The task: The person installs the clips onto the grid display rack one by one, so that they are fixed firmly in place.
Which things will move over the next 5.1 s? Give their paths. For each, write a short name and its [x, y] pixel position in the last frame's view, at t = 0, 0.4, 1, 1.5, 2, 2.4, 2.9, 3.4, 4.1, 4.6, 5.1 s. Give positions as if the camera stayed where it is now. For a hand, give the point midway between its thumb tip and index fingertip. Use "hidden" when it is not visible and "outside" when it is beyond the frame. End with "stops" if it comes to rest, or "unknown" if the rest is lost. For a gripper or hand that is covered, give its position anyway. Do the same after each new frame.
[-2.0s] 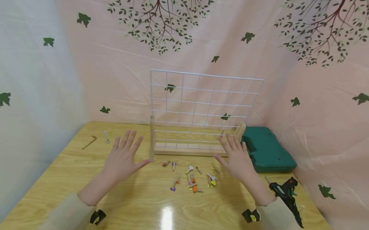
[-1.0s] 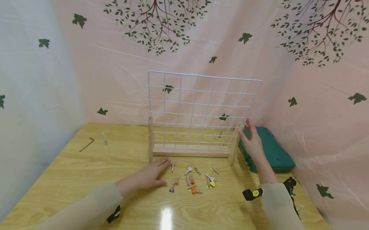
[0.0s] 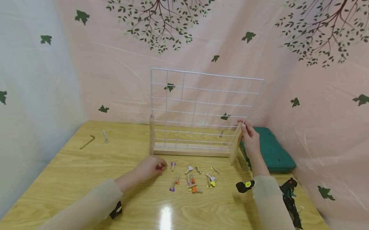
magenta heart clip: [161, 167] [157, 156] [145, 115] [148, 111] stops
purple heart clip: [173, 166] [173, 166] [173, 166] [173, 166] [173, 166] [173, 166] [174, 166] [170, 164] [153, 116] [146, 102] [150, 102]
left hand: [165, 169] [160, 159] [144, 113] [147, 108] [156, 124] [173, 159] [177, 168] [172, 164] [151, 115] [142, 99] [146, 98]

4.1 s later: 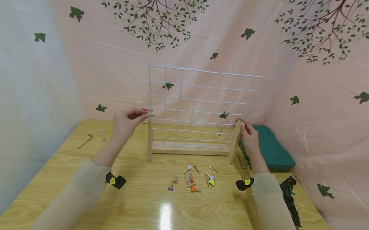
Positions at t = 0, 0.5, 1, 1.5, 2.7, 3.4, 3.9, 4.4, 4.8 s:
purple heart clip: [150, 116] [143, 101] [148, 101] stops
purple heart clip: [171, 187] [171, 187] [171, 187] [171, 187] [169, 177] [151, 112] [141, 89] [147, 89] [146, 89]
left hand: [148, 114] [139, 98] [143, 97] [166, 135] [171, 177] [149, 109] [138, 85] [144, 86] [150, 92]

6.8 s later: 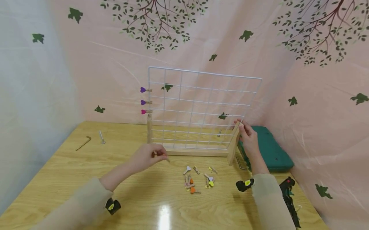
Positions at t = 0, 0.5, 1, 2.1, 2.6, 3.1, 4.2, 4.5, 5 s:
orange heart clip: [167, 159] [148, 105] [143, 76] stops
pale blue heart clip: [187, 169] [187, 169] [187, 169] [187, 169] [187, 169] [187, 168] [168, 121] [157, 76] [158, 64]
left hand: [168, 158] [146, 103] [138, 73] [179, 140] [191, 164] [190, 169] [171, 118] [158, 68] [160, 55]

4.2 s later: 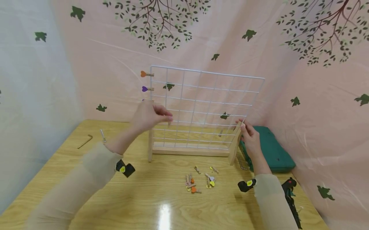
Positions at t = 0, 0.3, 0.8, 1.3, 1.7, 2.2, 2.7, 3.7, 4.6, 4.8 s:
pale blue heart clip: [170, 121] [159, 75] [160, 63] stops
pink heart clip: [187, 180] [187, 180] [187, 180] [187, 180] [187, 180] [187, 180] [188, 182] [185, 142] [177, 64] [176, 62]
left hand: [173, 117] [160, 67] [162, 54] [165, 53] [184, 106] [191, 166] [190, 185] [187, 144] [180, 56] [179, 54]

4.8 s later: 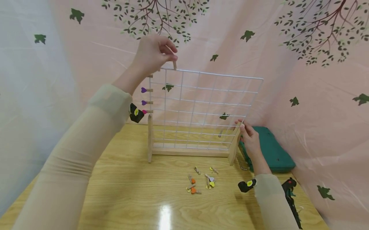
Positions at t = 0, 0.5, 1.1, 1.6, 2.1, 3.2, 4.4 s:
bright orange heart clip: [192, 180] [192, 180] [192, 180] [192, 180] [195, 181] [187, 162] [192, 67]
left hand: [177, 55] [179, 59] [191, 107] [194, 171] [196, 183] [191, 161] [196, 60]

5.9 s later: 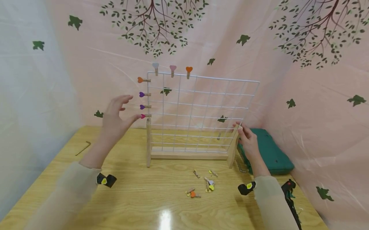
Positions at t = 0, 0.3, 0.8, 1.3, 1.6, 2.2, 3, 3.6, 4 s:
yellow heart clip: [190, 192] [190, 192] [190, 192] [190, 192] [190, 192] [190, 192] [188, 192] [186, 192] [194, 175]
left hand: [138, 106] [140, 128] [151, 136] stops
right hand: [238, 126] [238, 126] [238, 126] [239, 126] [239, 127] [234, 136] [186, 194] [187, 191] [189, 172]

